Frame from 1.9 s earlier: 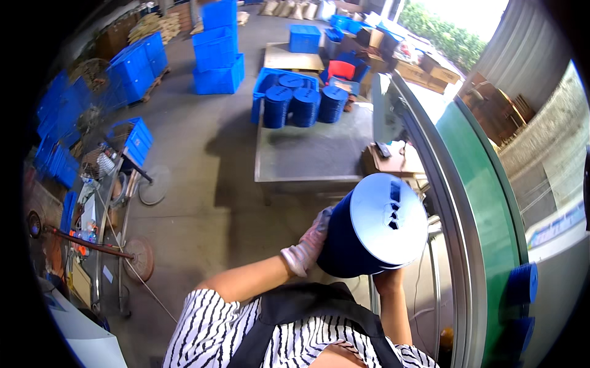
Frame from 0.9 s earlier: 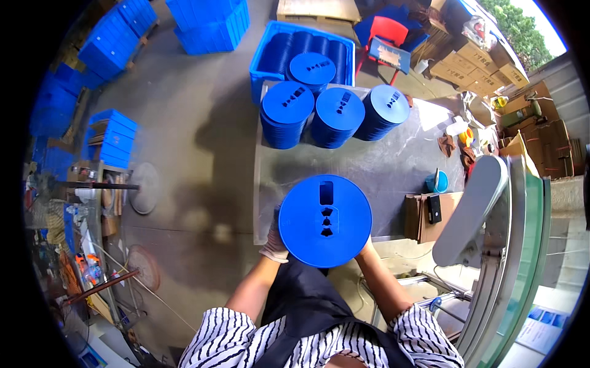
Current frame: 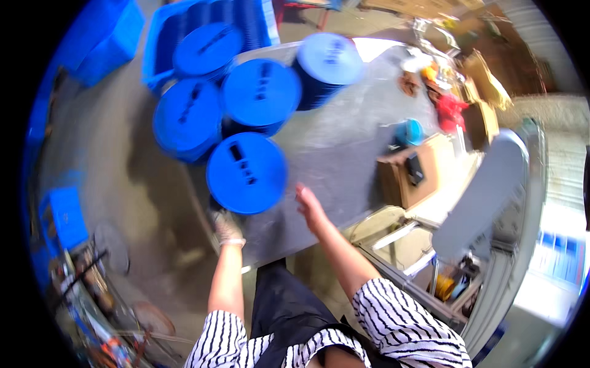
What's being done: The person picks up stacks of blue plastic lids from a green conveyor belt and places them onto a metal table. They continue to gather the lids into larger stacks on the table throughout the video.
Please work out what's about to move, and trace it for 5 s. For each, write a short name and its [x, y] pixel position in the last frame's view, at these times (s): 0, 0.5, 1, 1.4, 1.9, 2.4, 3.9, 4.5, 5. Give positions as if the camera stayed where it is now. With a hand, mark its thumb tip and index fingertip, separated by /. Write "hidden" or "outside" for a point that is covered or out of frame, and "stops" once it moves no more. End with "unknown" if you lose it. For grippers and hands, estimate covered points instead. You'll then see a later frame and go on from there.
stack of blue plastic lids: hidden [494, 327] [494, 327] [494, 327] [496, 327] [501, 353] [508, 338] [450, 316] [446, 248]
left hand: [229, 212]/[225, 200] [325, 281]/[323, 273] outside/[440, 360] [485, 366]/[487, 358] [510, 316]/[505, 313] [508, 340]/[513, 340] [508, 348]/[511, 337] [434, 344]/[434, 330] [414, 267]/[419, 253]
right hand: [306, 192]/[301, 187] [368, 324]/[365, 318] [381, 367]/[378, 360] outside [496, 345]/[493, 333] outside/[500, 359] [507, 335]/[506, 330] [463, 306]/[455, 301] [460, 244]/[451, 242]

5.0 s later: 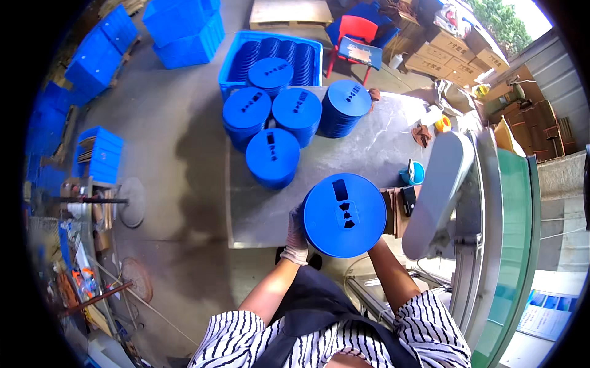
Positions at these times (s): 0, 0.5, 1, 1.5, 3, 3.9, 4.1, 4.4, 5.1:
stack of blue plastic lids: [344, 214] [343, 168] [331, 165] stops
left hand: [292, 212]/[308, 206] [308, 161]/[319, 159] [312, 191]/[310, 185] [303, 242]/[303, 240] unknown
right hand: [359, 209]/[347, 203] [364, 155]/[352, 152] [359, 192]/[350, 193] [337, 309]/[337, 304] outside unknown

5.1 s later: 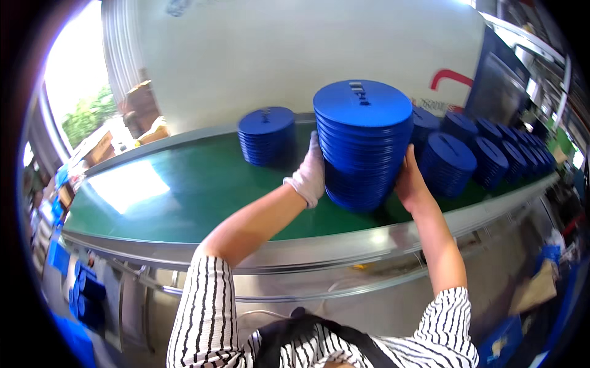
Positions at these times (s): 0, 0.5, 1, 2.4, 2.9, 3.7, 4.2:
stack of blue plastic lids: [361, 144] [126, 281] hidden hidden [88, 335] [86, 330] [86, 330]
left hand: [321, 154]/[330, 140] [111, 305]/[119, 277] unknown
right hand: [411, 145]/[386, 143] [211, 237]/[198, 229] outside [93, 333]/[96, 336] [103, 329]/[104, 332] [129, 342]/[133, 342] outside

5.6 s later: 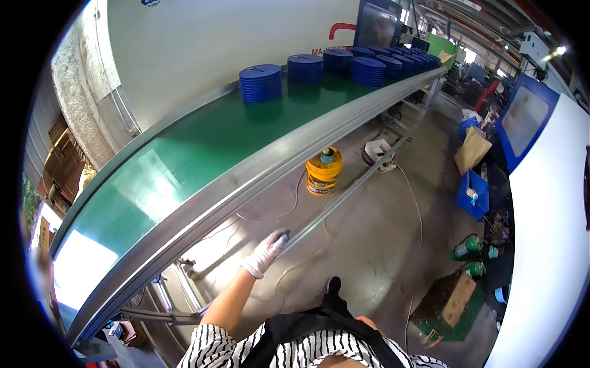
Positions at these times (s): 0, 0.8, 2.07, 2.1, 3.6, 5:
stack of blue plastic lids: [260, 83] [260, 83] [260, 83] [260, 83] [324, 264] hidden
left hand: [287, 242]/[290, 236] [234, 86]/[234, 88] [274, 56]/[272, 61] [275, 58]/[273, 63] [391, 275]/[369, 285] unknown
right hand: [358, 319]/[356, 319] [303, 69]/[295, 73] [326, 48]/[320, 56] [325, 51]/[319, 60] [324, 231]/[319, 247] unknown

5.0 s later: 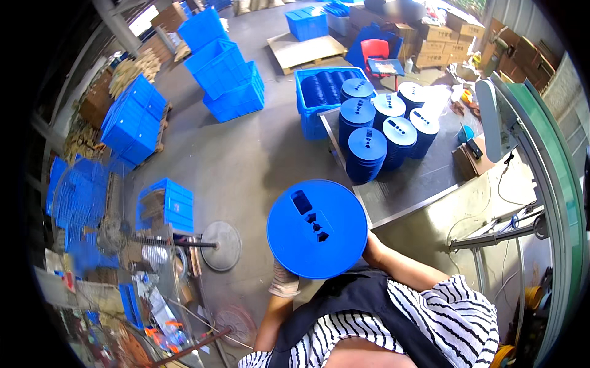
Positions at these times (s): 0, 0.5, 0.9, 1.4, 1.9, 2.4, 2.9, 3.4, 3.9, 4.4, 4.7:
stack of blue plastic lids: [317, 229] [293, 113] [307, 81] [320, 93] [330, 103] [330, 102] [330, 102] [330, 102] hidden hidden hidden
left hand: [277, 248]/[291, 235] [283, 158]/[280, 149] [293, 107]/[300, 107] [311, 98]/[317, 103] [321, 105]/[327, 111] [309, 113]/[311, 119] [314, 163]/[312, 167] [368, 221]/[369, 221] [422, 237]/[423, 236] [456, 307]/[454, 305] [465, 320]/[463, 316]
right hand: [357, 220]/[342, 218] [328, 112]/[317, 119] [336, 95]/[329, 100] [339, 120]/[333, 119] [343, 130]/[339, 131] [334, 159]/[332, 166] [312, 257]/[312, 260] [343, 281]/[344, 280] [352, 336]/[350, 333] outside outside

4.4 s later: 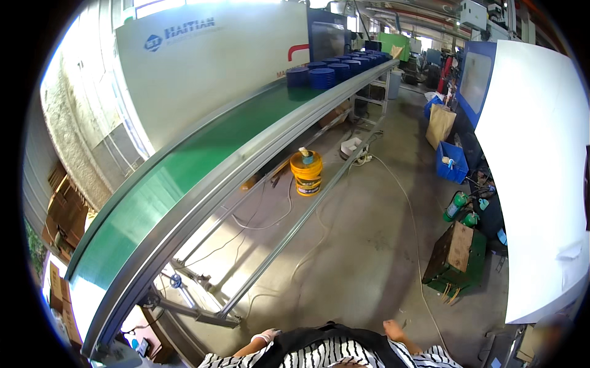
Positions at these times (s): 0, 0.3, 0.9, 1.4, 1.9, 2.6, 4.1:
stack of blue plastic lids: [322, 78] [322, 78] [322, 78] [322, 78] [316, 83] [332, 58] [339, 76]
left hand: [276, 334]/[277, 333] [283, 308]/[282, 311] [336, 191]/[334, 193] [334, 83]/[332, 85] [312, 79]/[307, 82] [321, 56]/[327, 53] [349, 81]/[342, 82]
right hand: [379, 324]/[380, 324] [369, 263]/[368, 259] [426, 249]/[424, 252] [383, 131]/[382, 132] [328, 71]/[323, 80] [345, 49]/[338, 52] [351, 70]/[341, 78]

